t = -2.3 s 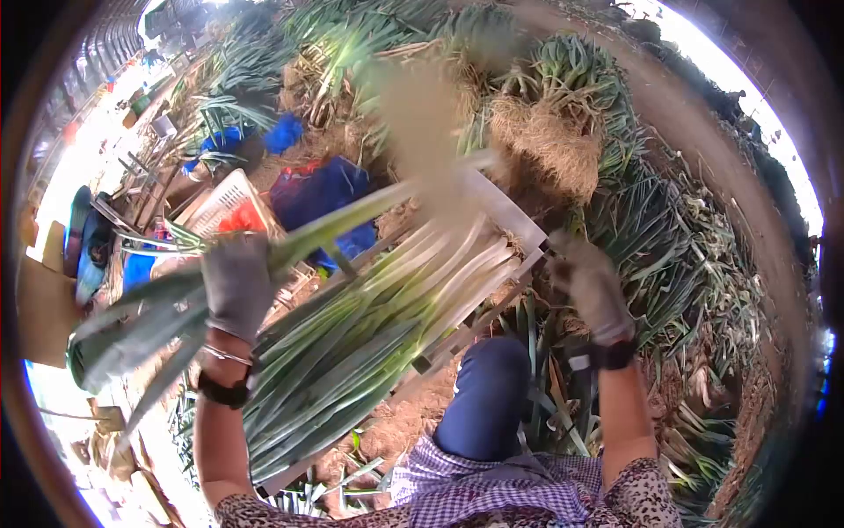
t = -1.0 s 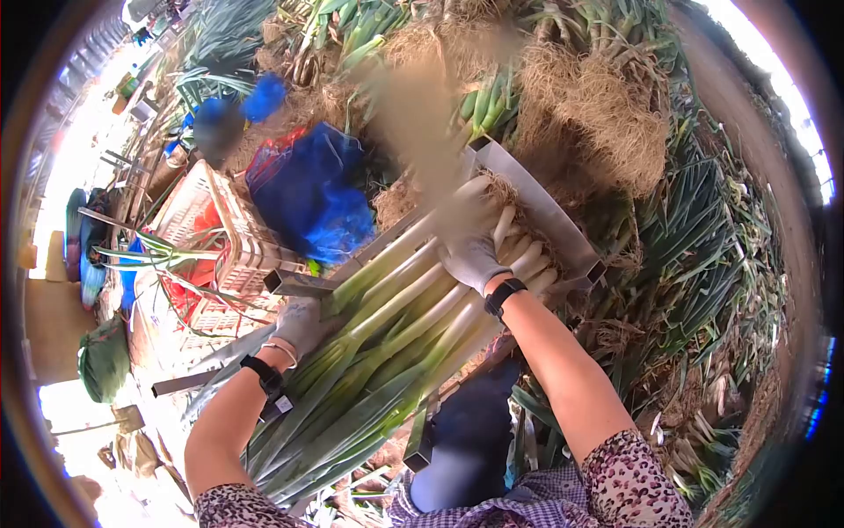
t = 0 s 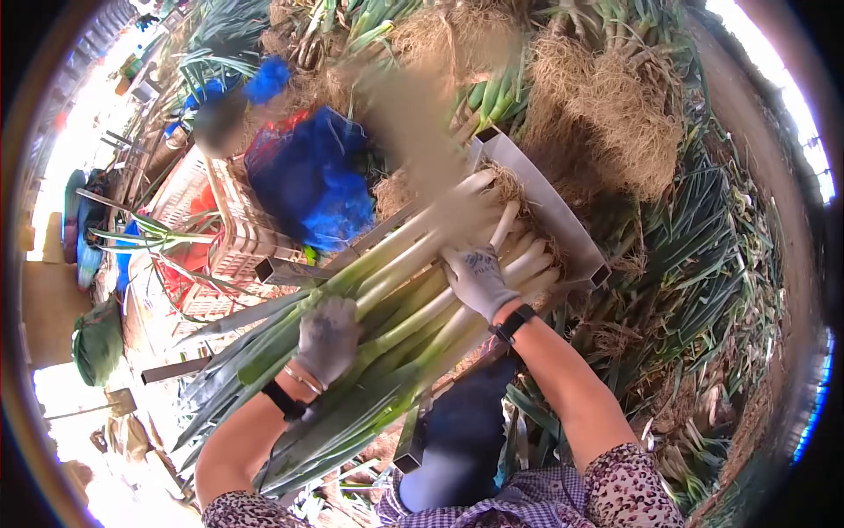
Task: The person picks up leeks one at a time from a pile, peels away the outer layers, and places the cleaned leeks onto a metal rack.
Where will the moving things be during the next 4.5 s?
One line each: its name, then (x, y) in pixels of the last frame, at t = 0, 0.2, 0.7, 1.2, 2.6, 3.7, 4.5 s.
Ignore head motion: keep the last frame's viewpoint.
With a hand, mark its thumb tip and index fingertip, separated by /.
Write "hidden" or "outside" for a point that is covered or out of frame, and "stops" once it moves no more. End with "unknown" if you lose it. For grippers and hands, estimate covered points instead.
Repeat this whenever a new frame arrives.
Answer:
left hand: (355, 324)/(350, 310) (357, 319)/(350, 305) (355, 316)/(348, 305) (239, 329)/(237, 321) (204, 370)/(202, 371) (421, 408)/(413, 383) (386, 413)/(398, 388)
right hand: (450, 262)/(445, 259) (441, 254)/(440, 247) (434, 241)/(434, 226) (443, 238)/(437, 222) (439, 239)/(440, 227) (477, 303)/(476, 285) (499, 327)/(500, 303)

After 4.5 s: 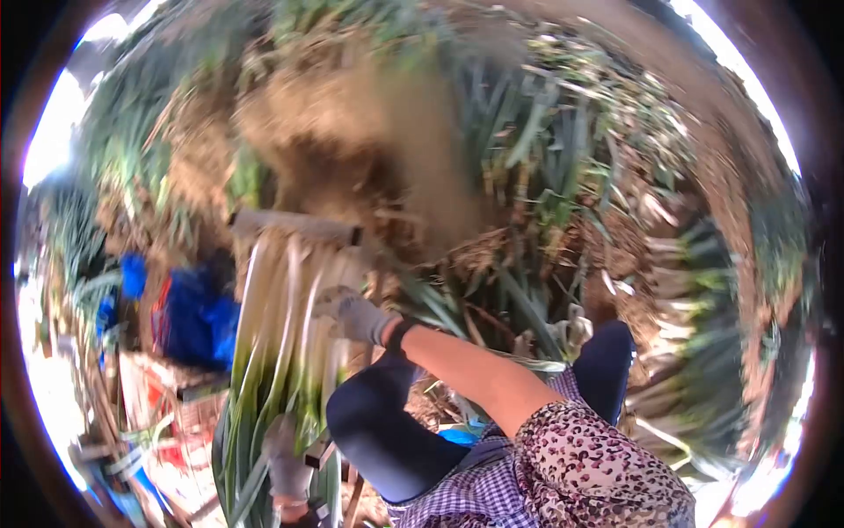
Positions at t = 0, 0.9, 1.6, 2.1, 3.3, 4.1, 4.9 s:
thick leek with broad leaves: hidden (564, 208) (611, 229) (557, 262) (526, 248) (523, 276) (508, 246)
left hand: (294, 436)/(285, 414) (562, 294)/(567, 275) (574, 288)/(575, 268) (553, 231)/(556, 221) (530, 230)/(531, 213) (529, 248)/(526, 229) (515, 227)/(507, 198)
right hand: (336, 327)/(321, 311) (547, 262)/(544, 263) (599, 332)/(597, 328) (567, 352)/(570, 320) (538, 309)/(545, 281) (547, 360)/(548, 335) (513, 309)/(534, 272)

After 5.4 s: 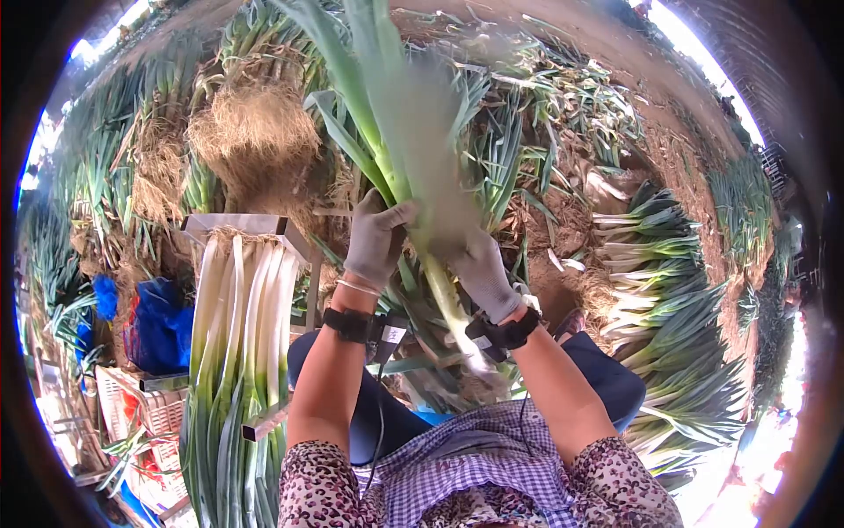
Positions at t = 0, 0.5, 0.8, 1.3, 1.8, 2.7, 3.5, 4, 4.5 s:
thick leek with broad leaves: (411, 218) (408, 221) (410, 224) (410, 223) (429, 241) (426, 185) (430, 151) (495, 214) (518, 170)
strip of leek skin: hidden hidden hidden hidden hidden (477, 290) (552, 349) hidden hidden
left hand: (411, 200)/(409, 179) (394, 182)/(408, 172) (390, 188)/(406, 170) (406, 204)/(402, 180) (429, 213)/(419, 192) (435, 170)/(430, 174) (447, 148)/(441, 153) (464, 195)/(457, 199) (541, 163)/(528, 169)
right hand: (437, 251)/(438, 244) (417, 298)/(412, 282) (422, 286)/(423, 269) (429, 296)/(440, 285) (469, 317)/(476, 300) (514, 343)/(508, 347) (565, 386)/(564, 376) (550, 343)/(544, 330) (641, 398)/(646, 371)

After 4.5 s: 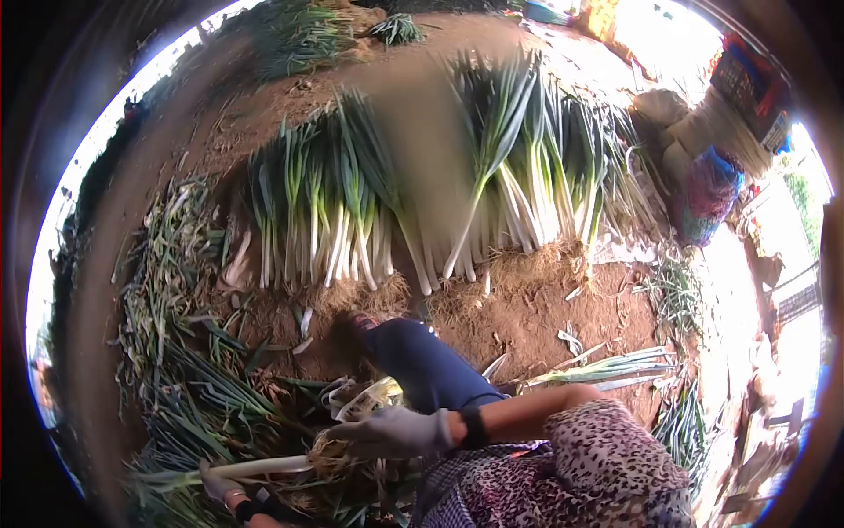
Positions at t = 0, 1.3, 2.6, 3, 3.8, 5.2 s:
peeled leek with fanned leaves: (480, 185) (476, 182) (448, 195) hidden hidden hidden
leek with a bent leaf: hidden hidden hidden hidden (253, 422) outside
left hand: (199, 456)/(208, 458) (320, 359)/(322, 358) (327, 410)/(329, 410) (323, 468)/(326, 463) outside outside
right hand: (354, 457)/(330, 429) (454, 237)/(464, 238) (457, 233)/(460, 229) (402, 315)/(397, 305) (310, 456)/(309, 451) outside

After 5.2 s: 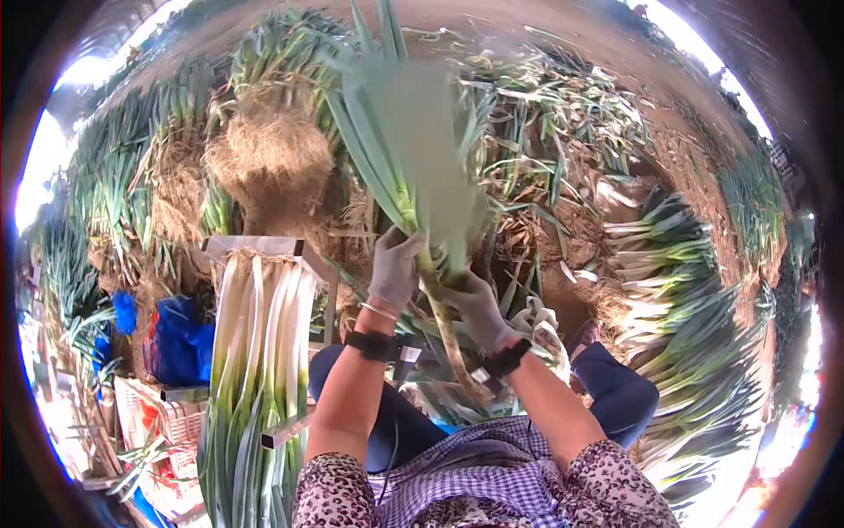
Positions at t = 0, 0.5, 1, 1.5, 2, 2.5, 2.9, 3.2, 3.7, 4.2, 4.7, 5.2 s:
leek with a bent leaf: (415, 238) (402, 237) (391, 237) (365, 231) (355, 213) (377, 199) (370, 212) (364, 214) (342, 213) (392, 212) (419, 233) (449, 213)
left hand: (417, 229)/(422, 221) (406, 235)/(407, 220) (392, 235)/(397, 220) (360, 225)/(367, 211) (370, 218)/(370, 205) (384, 216)/(387, 201) (380, 227)/(369, 205) (375, 230)/(372, 217) (344, 220)/(339, 203) (411, 217)/(412, 217) (433, 227)/(436, 231) (491, 257)/(505, 253)
right hand: (434, 294)/(434, 278) (434, 274)/(443, 262) (434, 287)/(437, 287) (485, 333)/(486, 317) (474, 340)/(475, 340) (428, 300)/(430, 276) (417, 275)/(419, 264) (409, 276)/(414, 274) (467, 330)/(465, 319) (469, 358)/(466, 359) (476, 326)/(468, 326) (514, 336)/(516, 311)

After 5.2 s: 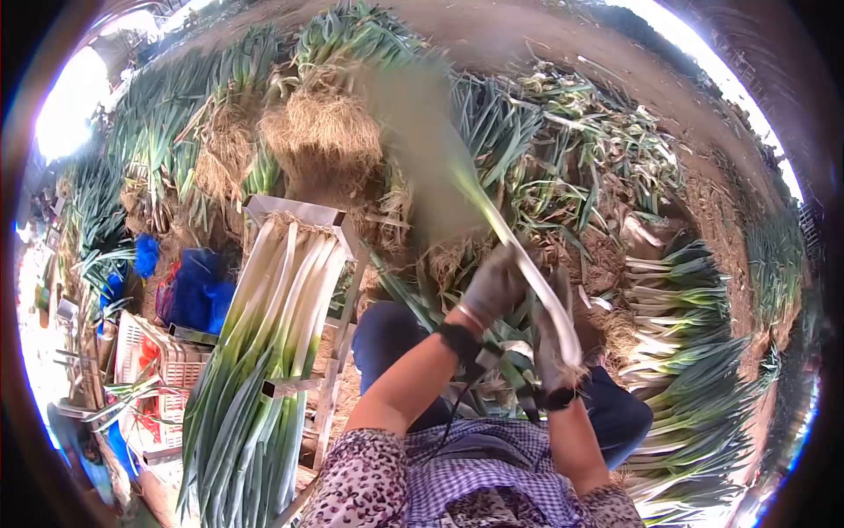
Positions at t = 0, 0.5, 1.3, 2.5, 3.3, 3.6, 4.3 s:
leek with a bent leaf: (485, 209) (592, 309) hidden hidden hidden hidden hidden
left hand: (517, 252)/(530, 251) (571, 326)/(586, 308) (279, 390)/(272, 388) (265, 495)/(255, 484) (317, 291)/(313, 281) (328, 275)/(321, 262) (497, 267)/(500, 257)
right hand: (526, 335)/(531, 311) (728, 266)/(725, 240) (442, 289)/(431, 287) (324, 281)/(318, 278) (420, 291)/(417, 268) (467, 330)/(472, 315) (495, 253)/(495, 247)

